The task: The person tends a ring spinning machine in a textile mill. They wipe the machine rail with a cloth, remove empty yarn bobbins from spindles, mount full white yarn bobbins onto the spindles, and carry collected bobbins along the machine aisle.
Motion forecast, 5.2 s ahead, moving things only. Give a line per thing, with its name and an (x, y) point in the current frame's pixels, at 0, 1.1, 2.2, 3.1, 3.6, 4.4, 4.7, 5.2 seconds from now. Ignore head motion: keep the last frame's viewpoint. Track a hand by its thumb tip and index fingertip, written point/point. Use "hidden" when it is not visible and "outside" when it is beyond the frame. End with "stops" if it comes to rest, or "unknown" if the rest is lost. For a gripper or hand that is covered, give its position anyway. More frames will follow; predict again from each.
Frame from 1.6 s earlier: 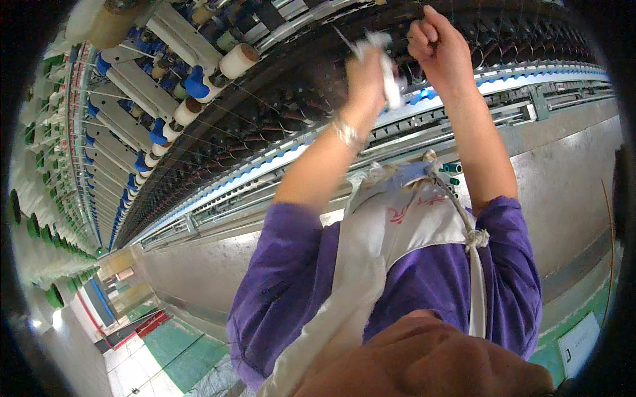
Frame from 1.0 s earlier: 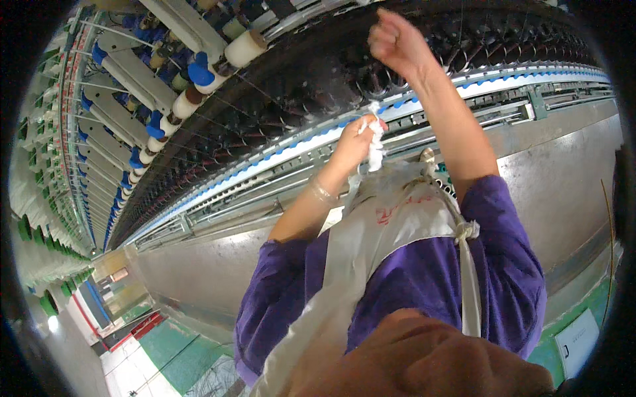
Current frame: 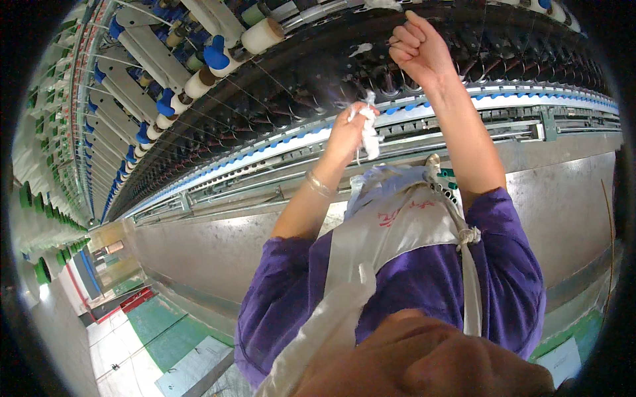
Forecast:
white cotton wiping wad: (369, 127) (386, 67) (395, 61) (396, 28) (394, 25) outside (395, 131) hidden
metal pick tool on a cord: hidden hidden (500, 182) (526, 182) (471, 52) (416, 19) hidden hidden
left hand: (367, 113)/(375, 113) (385, 77)/(388, 64) (380, 33)/(389, 28) outside outside outside (379, 112)/(392, 106) (390, 180)/(389, 166)
right hand: (403, 13)/(418, 36) (463, 226)/(466, 229) (521, 177)/(499, 178) (528, 177)/(521, 177) (471, 38)/(451, 41) (425, 41)/(415, 39) (532, 65)/(518, 38) unknown

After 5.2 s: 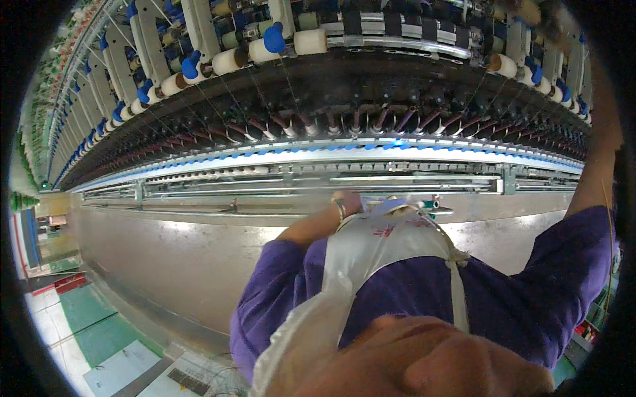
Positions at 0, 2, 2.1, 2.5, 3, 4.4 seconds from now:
left hand: (356, 210)/(357, 197) (406, 58)/(404, 66) (395, 111)/(388, 117) (292, 49)/(293, 37) (402, 2)/outside outside

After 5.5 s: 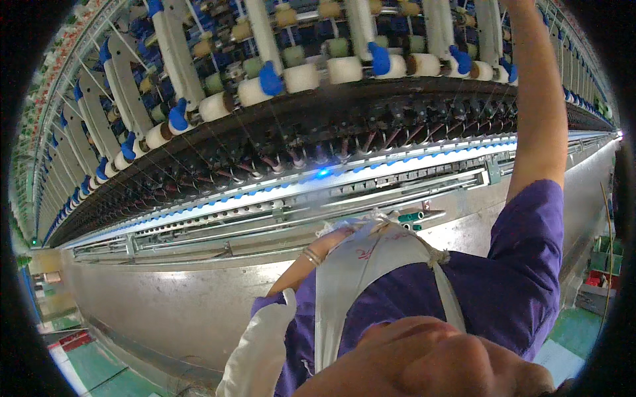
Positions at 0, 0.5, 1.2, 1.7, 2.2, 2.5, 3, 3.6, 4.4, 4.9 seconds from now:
nearly empty maroon bobbin: hidden hidden (357, 143) (357, 143) (362, 157) (366, 167) (373, 186) (395, 193) (263, 221) (305, 190)
left hand: (357, 236)/(357, 231) (360, 229)/(356, 219) (381, 192)/(376, 193) (399, 171)/(396, 172) (422, 136)/(412, 126) (399, 101)/(417, 97) (350, 141)/(368, 145) (397, 147)/(407, 159) (275, 207)/(269, 219) (318, 189)/(313, 191)

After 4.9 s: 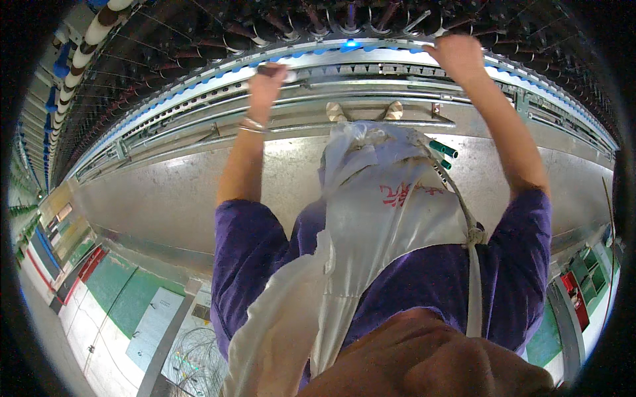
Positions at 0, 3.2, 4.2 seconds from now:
left hand: (287, 70)/(283, 73) outside (455, 93)/(458, 66)
right hand: (430, 47)/(443, 47) (546, 7)/(559, 21) (535, 161)/(526, 160)

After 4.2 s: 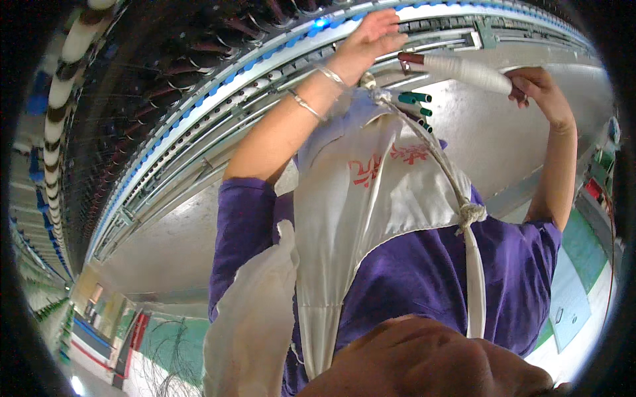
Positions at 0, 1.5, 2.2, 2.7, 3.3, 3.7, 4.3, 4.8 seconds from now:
full white yarn bobbin: (461, 71) (475, 166) (397, 69) (378, 84) (473, 152) (474, 137) stops
left hand: (400, 40)/(395, 13) (316, 8)/(324, 13) outside/(362, 12) (393, 28)/(395, 41) (447, 119)/(451, 128) (259, 70)/(270, 83) (291, 44)/(293, 40) (252, 52)/(251, 54)
right hand: (513, 77)/(504, 79) (408, 18)/(397, 23) (414, 104)/(385, 60) (403, 13)/(402, 13) (315, 62)/(312, 50) (411, 13)/(393, 18) (317, 26)/(307, 19) (320, 14)/(317, 8)

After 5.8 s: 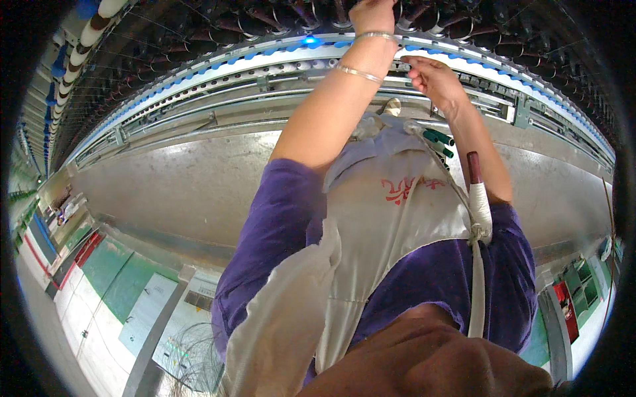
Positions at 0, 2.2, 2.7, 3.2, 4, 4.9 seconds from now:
left hand: outside/(382, 3) (390, 120)/(397, 138) (323, 33)/(338, 31) (281, 53)/(282, 54) (299, 62)/(300, 60) (342, 52)/(335, 35)

